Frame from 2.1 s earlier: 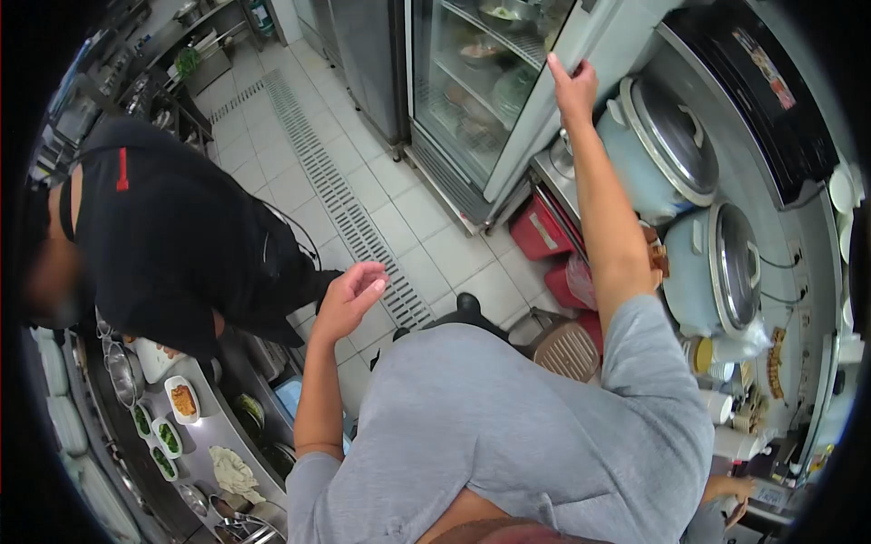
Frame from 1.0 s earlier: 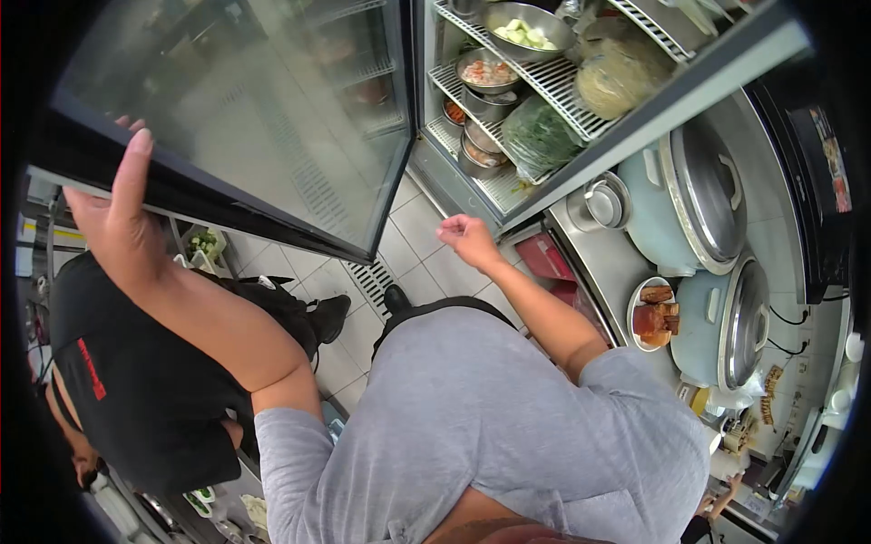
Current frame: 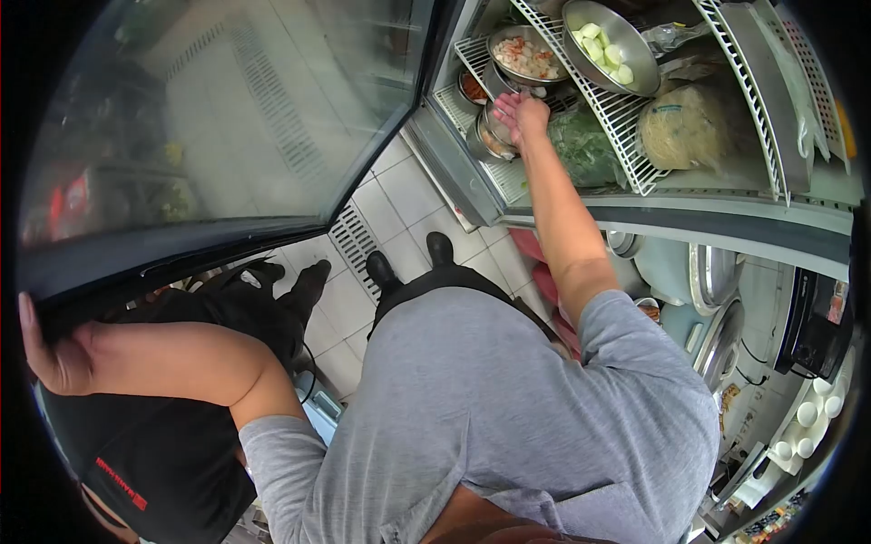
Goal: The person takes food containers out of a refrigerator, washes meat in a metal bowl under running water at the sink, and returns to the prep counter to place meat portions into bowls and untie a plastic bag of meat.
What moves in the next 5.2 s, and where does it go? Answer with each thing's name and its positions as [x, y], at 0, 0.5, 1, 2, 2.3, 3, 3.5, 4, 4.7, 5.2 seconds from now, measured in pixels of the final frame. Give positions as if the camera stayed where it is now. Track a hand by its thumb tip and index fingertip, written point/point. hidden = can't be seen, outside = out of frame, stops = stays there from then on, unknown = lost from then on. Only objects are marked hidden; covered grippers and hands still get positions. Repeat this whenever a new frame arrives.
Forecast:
glass refrigerator door: [225, 136] [235, 130] [236, 124] [258, 93] [240, 96] [270, 94] [276, 93] [254, 112] [294, 87] [345, 100]
metal container of pale white meat: [497, 131] [497, 131] [481, 151] [619, 291] stops
metal container of yellowish marinated meat: hidden hidden hidden [501, 138] [501, 138] [496, 135] [496, 133] [497, 148] [514, 254] [637, 310]
right hand: [521, 91]/[510, 96] [497, 133]/[487, 140] [490, 175]/[490, 175] [606, 306]/[603, 306] [520, 251]/[515, 254] [511, 148]/[511, 156] [515, 143]/[514, 149] [505, 173]/[502, 173] [520, 283]/[517, 278] [621, 331]/[618, 322]

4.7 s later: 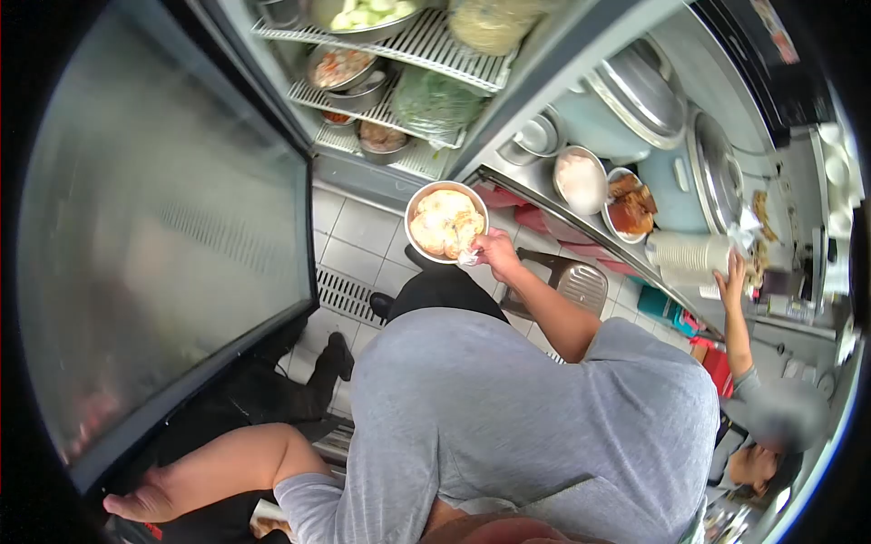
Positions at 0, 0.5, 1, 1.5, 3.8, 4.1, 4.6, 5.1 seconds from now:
glass refrigerator door: [170, 238] [189, 228] [172, 249] [177, 237] [461, 216] [592, 378] hidden hidden
metal container of yellowish marinated meat: [446, 222] [596, 187] [599, 182] [599, 182] [599, 182] [599, 182] [599, 182] hidden
deep metal pot of raw meat: [382, 139] [382, 139] [382, 139] [382, 139] [574, 485] [571, 487] [604, 500] [645, 482]
right hand: [473, 242]/[469, 239] [600, 218]/[593, 212] [598, 218]/[584, 224] [382, 167]/[398, 143] [550, 480]/[548, 485] [549, 486]/[545, 489] [588, 489]/[581, 492] [627, 480]/[621, 483]

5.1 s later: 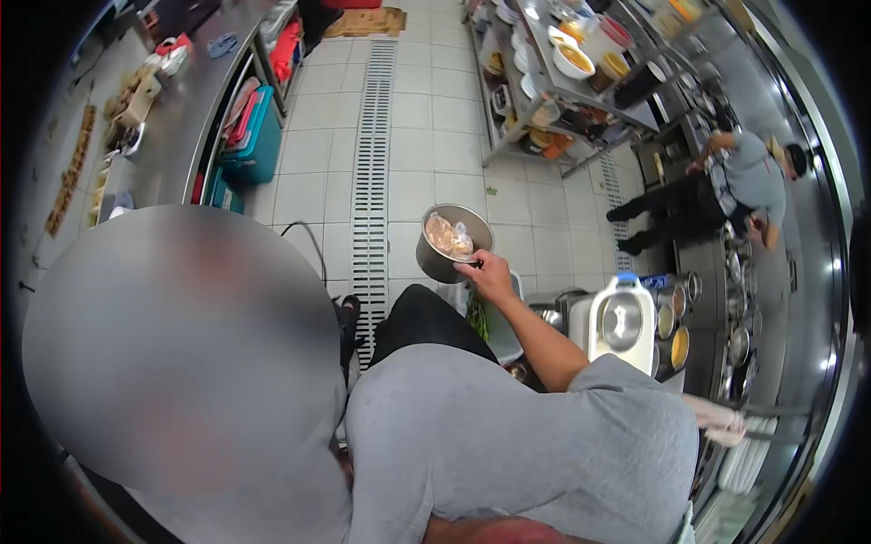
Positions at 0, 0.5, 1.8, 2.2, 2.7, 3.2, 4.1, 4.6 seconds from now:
deep metal pot of raw meat: [453, 241] [461, 115] [541, 4] stops
left hand: [268, 325]/[266, 323] [320, 242]/[315, 248] [371, 67]/[373, 77] [384, 100]/[389, 109] [405, 168]/[416, 170] [441, 207]/[448, 200] [439, 213]/[435, 203] [340, 95]/[332, 95]
right hand: [458, 265]/[471, 263] [465, 131]/[476, 135] [531, 4]/[539, 9] outside outside outside [257, 295]/[277, 277] [428, 222]/[436, 234]

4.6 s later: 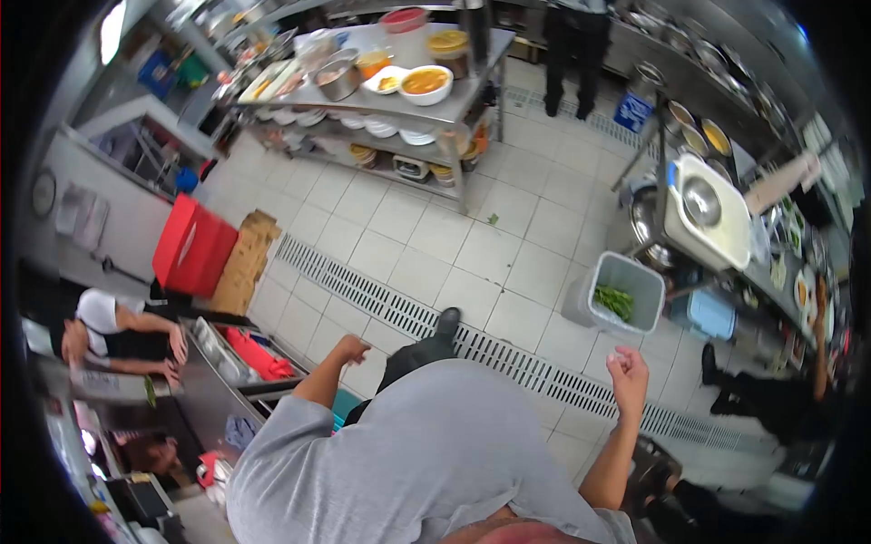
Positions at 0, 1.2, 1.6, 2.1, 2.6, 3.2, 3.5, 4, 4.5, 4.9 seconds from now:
steel bowl with yellow residue: [339, 60] [339, 60] [339, 60] [339, 60] [339, 60] [329, 59] [315, 65] [308, 68] [308, 73] [310, 77]
left hand: [371, 348]/[365, 354] [254, 234]/[256, 239] [233, 190]/[235, 194] [220, 110]/[218, 108] [230, 91]/[230, 89] [231, 91]/[232, 92] [231, 88]/[232, 89] [239, 91]/[237, 90] [236, 89]/[237, 90] [238, 81]/[235, 82]
right hand: [610, 359]/[617, 352] [301, 155]/[312, 151] [272, 124]/[281, 121] [265, 107]/[273, 106] [284, 82]/[292, 80] [313, 68]/[318, 69] [297, 76]/[303, 76] [292, 79]/[297, 78] [292, 83]/[296, 83] [293, 87]/[298, 88]

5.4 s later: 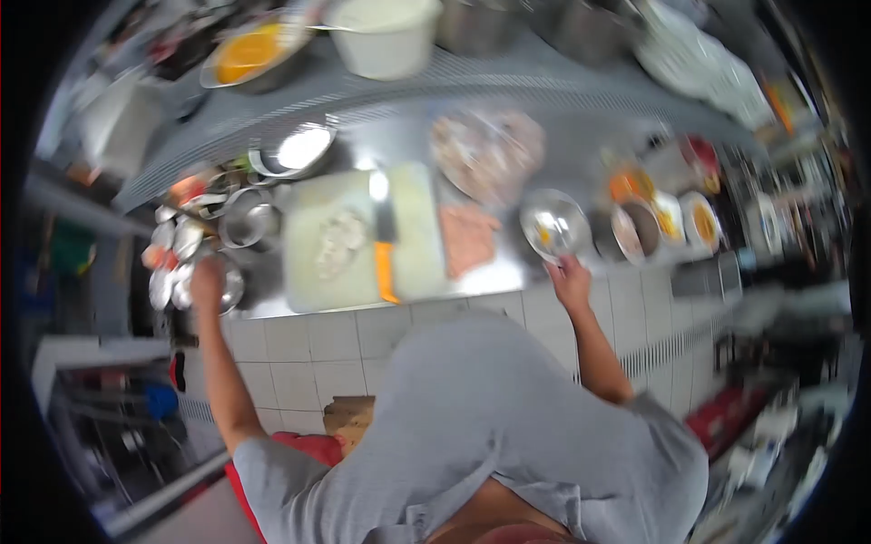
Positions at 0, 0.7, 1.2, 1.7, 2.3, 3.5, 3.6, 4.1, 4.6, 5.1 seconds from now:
steel bowl with yellow residue: [554, 226] [604, 206] [464, 221] [226, 356] [136, 341] [105, 220] [105, 206] [119, 147] [122, 123] [121, 130]
empty steel mixing bowl: [208, 265] [525, 233] [530, 221] [530, 221] [530, 221] hidden hidden hidden hidden hidden
left hand: [218, 261]/[212, 266] [522, 266]/[521, 266] [419, 316]/[409, 308] [258, 455]/[256, 453] [154, 416]/[154, 414] [97, 233]/[106, 229] [98, 219]/[106, 215] [110, 159]/[116, 155] [117, 130]/[121, 131] [119, 134]/[121, 135]
right hand: [550, 264]/[558, 257] [597, 245]/[603, 240] [496, 266]/[494, 248] [251, 380]/[244, 370] [144, 356]/[143, 348] [104, 232]/[106, 227] [104, 218]/[105, 211] [111, 146]/[110, 138] [158, 89]/[161, 86] [163, 80]/[166, 78]

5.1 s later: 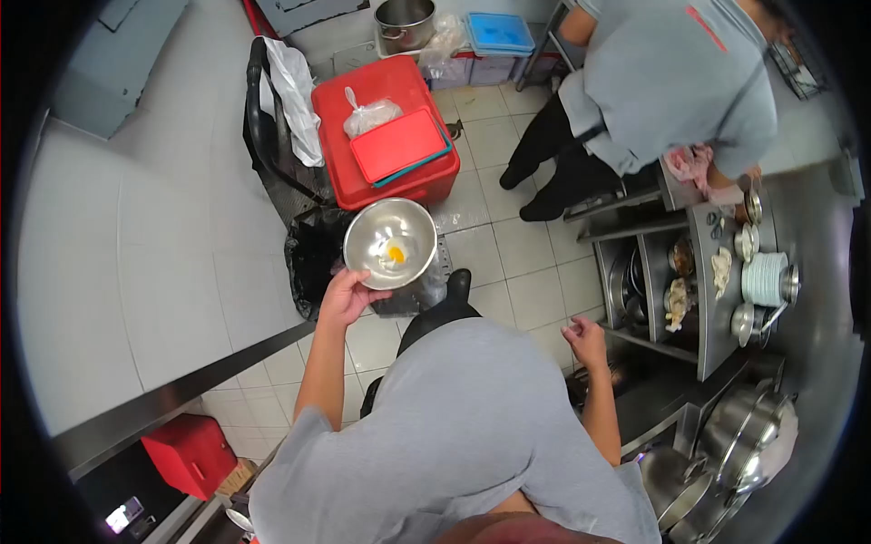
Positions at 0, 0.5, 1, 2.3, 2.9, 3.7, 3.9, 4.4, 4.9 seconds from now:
steel bowl with yellow residue: [391, 243] [366, 62] outside outside outside outside [618, 2] [634, 34] [638, 30]
chrome faucet handle: hidden hidden hidden [663, 26] [663, 26] [674, 51] [675, 52] [672, 25] [672, 25]
left hand: [365, 272]/[375, 258] [346, 85]/[351, 82] [394, 2]/[396, 3] outside outside outside outside [625, 26]/[623, 31] [627, 24]/[627, 29]
right hand: [563, 334]/[572, 324] [594, 295]/[600, 298] [609, 223]/[614, 230] [582, 90]/[586, 94] [545, 8]/[545, 22] [685, 51]/[676, 51] [682, 51]/[679, 53] [653, 21]/[648, 23] [637, 21]/[632, 22]

